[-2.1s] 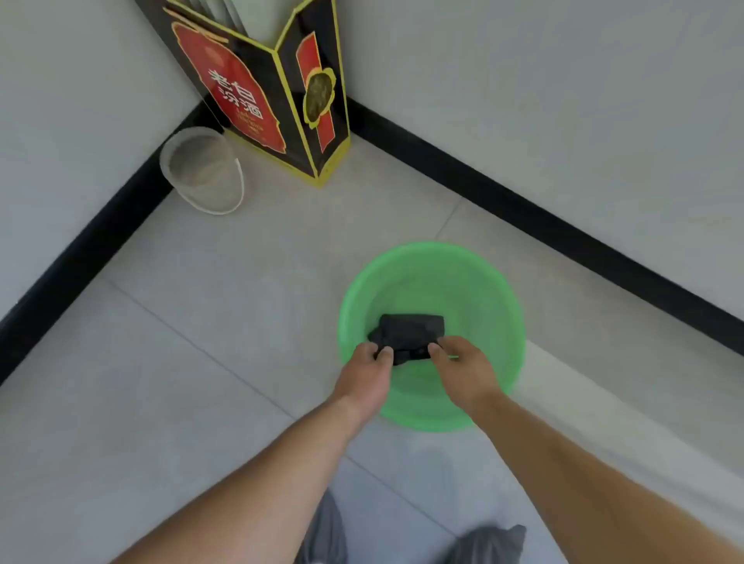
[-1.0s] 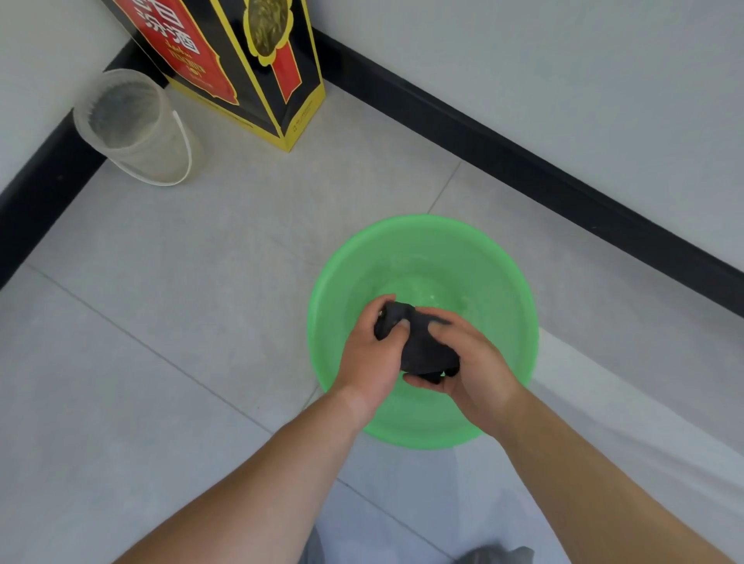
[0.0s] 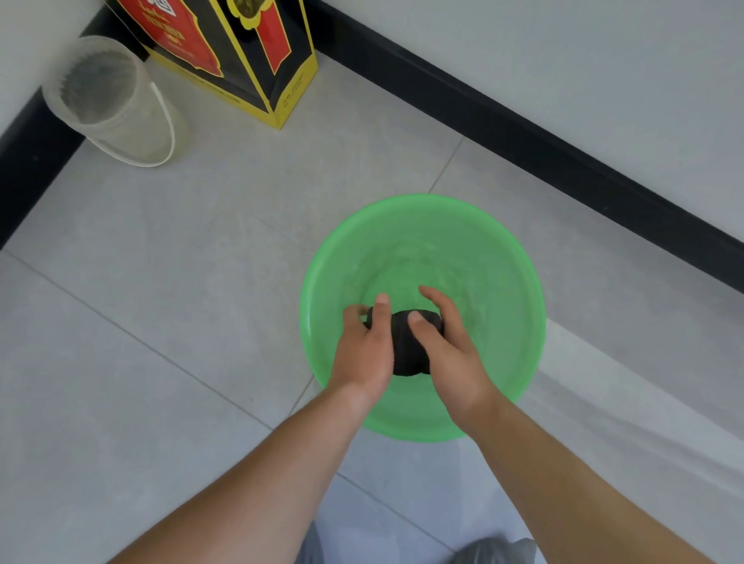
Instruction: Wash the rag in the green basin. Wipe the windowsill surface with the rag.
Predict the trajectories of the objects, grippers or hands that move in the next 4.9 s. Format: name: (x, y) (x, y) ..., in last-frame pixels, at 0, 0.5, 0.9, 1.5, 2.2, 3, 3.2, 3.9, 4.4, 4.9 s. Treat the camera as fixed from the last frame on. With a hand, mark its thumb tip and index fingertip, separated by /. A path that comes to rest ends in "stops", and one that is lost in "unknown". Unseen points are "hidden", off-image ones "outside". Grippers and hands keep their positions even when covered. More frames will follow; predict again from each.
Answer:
dark gray rag: (405, 341) (414, 312) (408, 315) (408, 328) hidden hidden hidden hidden hidden hidden
left hand: (384, 293)/(381, 309) (411, 282)/(417, 302) (395, 291)/(408, 310) (396, 301)/(384, 297) unknown
right hand: (410, 319)/(411, 298) (418, 290)/(404, 304) (410, 296)/(406, 321) (412, 307)/(446, 279) unknown

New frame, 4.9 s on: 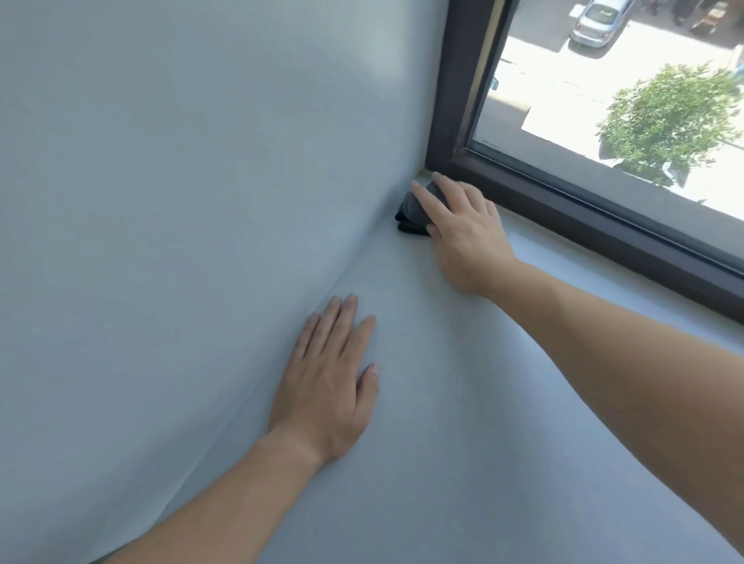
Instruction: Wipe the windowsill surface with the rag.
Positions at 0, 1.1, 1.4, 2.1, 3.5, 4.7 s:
dark gray rag: (423, 209) (404, 284) (445, 293) (442, 333) (404, 382) (496, 316)
left hand: (370, 362)/(365, 316) (368, 366)/(363, 319) (370, 369)/(365, 319) (368, 370)/(362, 322) (341, 449)/(346, 388) (343, 448)/(340, 386)
right hand: (437, 224)/(424, 183) (428, 299)/(404, 264) (470, 320)/(450, 276) (461, 370)/(450, 315) (437, 410)/(403, 368) (508, 344)/(510, 294)

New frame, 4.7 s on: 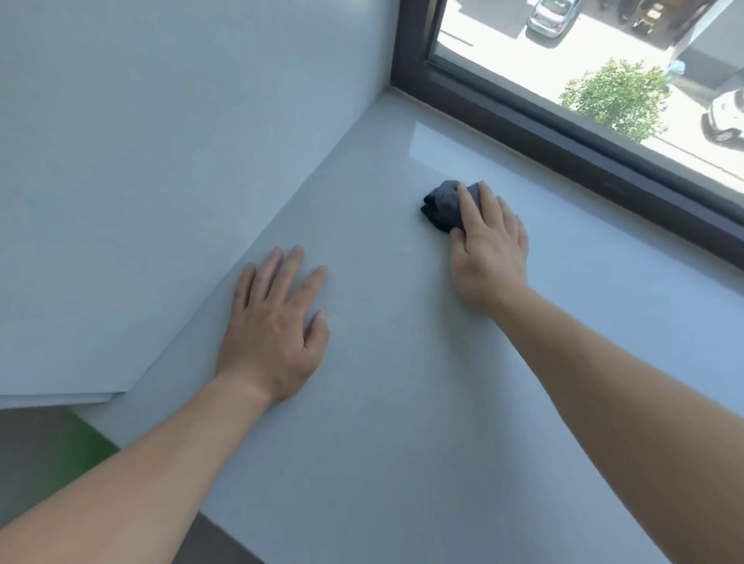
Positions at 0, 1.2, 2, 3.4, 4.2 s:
dark gray rag: (452, 207) (296, 255) (350, 373) (274, 308) (262, 367)
left hand: (317, 314)/(314, 268) (269, 403)/(244, 359) (249, 424)/(235, 378) (294, 519)/(220, 486) outside/(298, 521)
right hand: (462, 231)/(464, 187) (337, 272)/(302, 233) (389, 388)/(351, 355) (312, 318)/(271, 293) (306, 372)/(260, 342)

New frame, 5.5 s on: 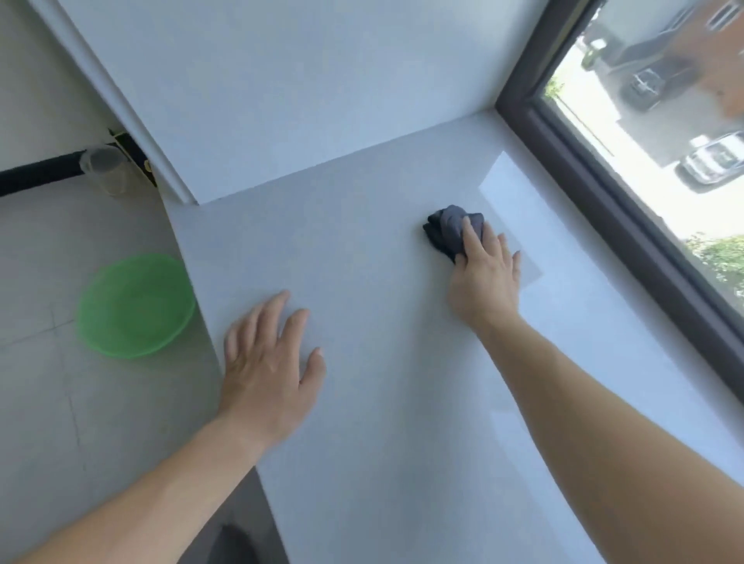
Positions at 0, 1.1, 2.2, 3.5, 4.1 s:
dark gray rag: (453, 231) (551, 218) (590, 284) (532, 281) (403, 269)
left hand: (314, 351)/(300, 318) (438, 240)/(438, 210) (438, 232)/(439, 208) (378, 240)/(395, 212) (368, 224)/(392, 207)
right hand: (468, 257)/(472, 217) (547, 257)/(551, 208) (564, 308)/(589, 279) (507, 286)/(535, 270) (385, 300)/(400, 261)

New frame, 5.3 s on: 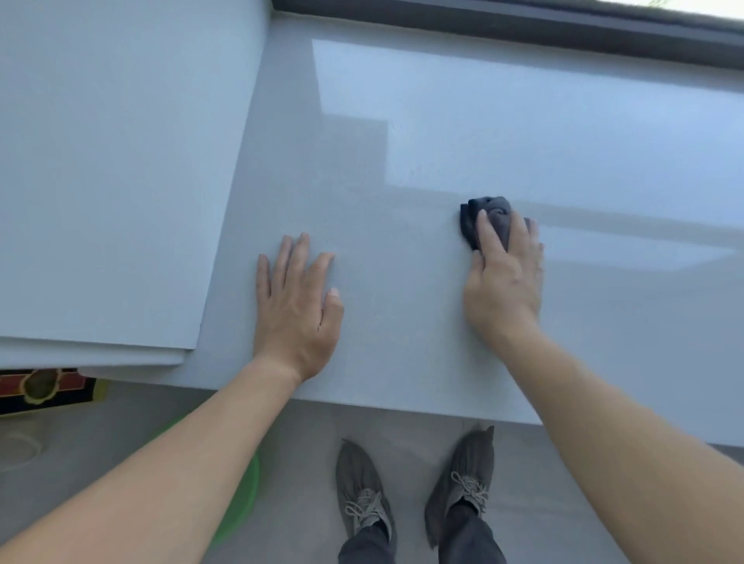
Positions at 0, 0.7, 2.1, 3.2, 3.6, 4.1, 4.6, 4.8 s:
dark gray rag: (488, 224) (367, 347) (519, 205) (529, 62) (545, 61) (629, 61) (616, 77) (566, 125)
left hand: (330, 290)/(327, 254) (318, 317)/(314, 277) (457, 253)/(444, 218) (444, 130)/(430, 105) (446, 130)/(429, 107) (450, 136)/(429, 113) (461, 134)/(437, 108) (475, 149)/(457, 131)
right hand: (482, 256)/(485, 216) (385, 389)/(358, 347) (546, 228)/(521, 195) (519, 87)/(521, 57) (541, 80)/(549, 53) (623, 78)/(630, 56) (611, 97)/(618, 68) (582, 147)/(564, 121)

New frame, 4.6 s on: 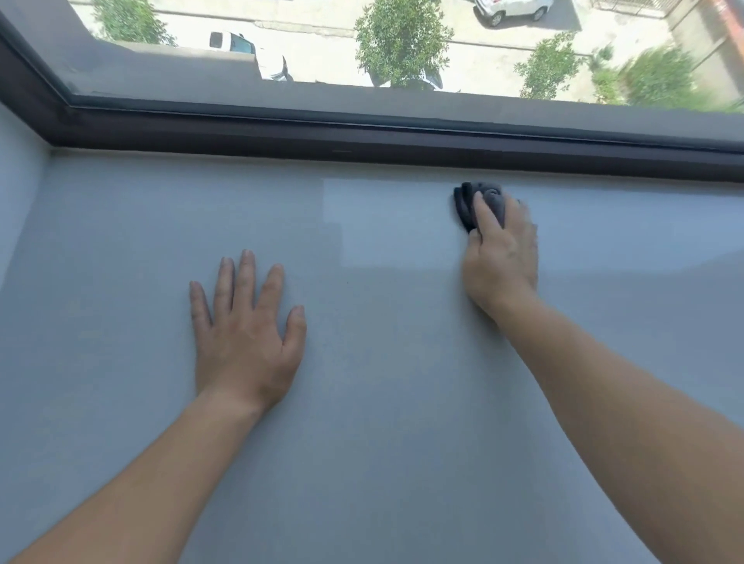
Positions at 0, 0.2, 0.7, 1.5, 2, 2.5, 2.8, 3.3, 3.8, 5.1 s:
dark gray rag: (480, 208) (430, 271) (488, 257) (472, 358) (498, 379) (514, 423) outside outside (627, 501) (584, 313)
left hand: (296, 308)/(273, 266) (313, 329)/(299, 292) (385, 376)/(353, 327) (386, 377)/(355, 326) (367, 431)/(350, 381) (359, 551)/(342, 470) (360, 553)/(343, 471) (363, 553)/(342, 471) (476, 508)/(452, 431) (467, 460)/(435, 414)
right hand: (477, 231)/(481, 196) (450, 297)/(428, 264) (504, 288)/(488, 252) (502, 388)/(475, 347) (510, 417)/(490, 369) (519, 463)/(505, 409) outside outside (637, 547)/(627, 489) (592, 346)/(581, 302)

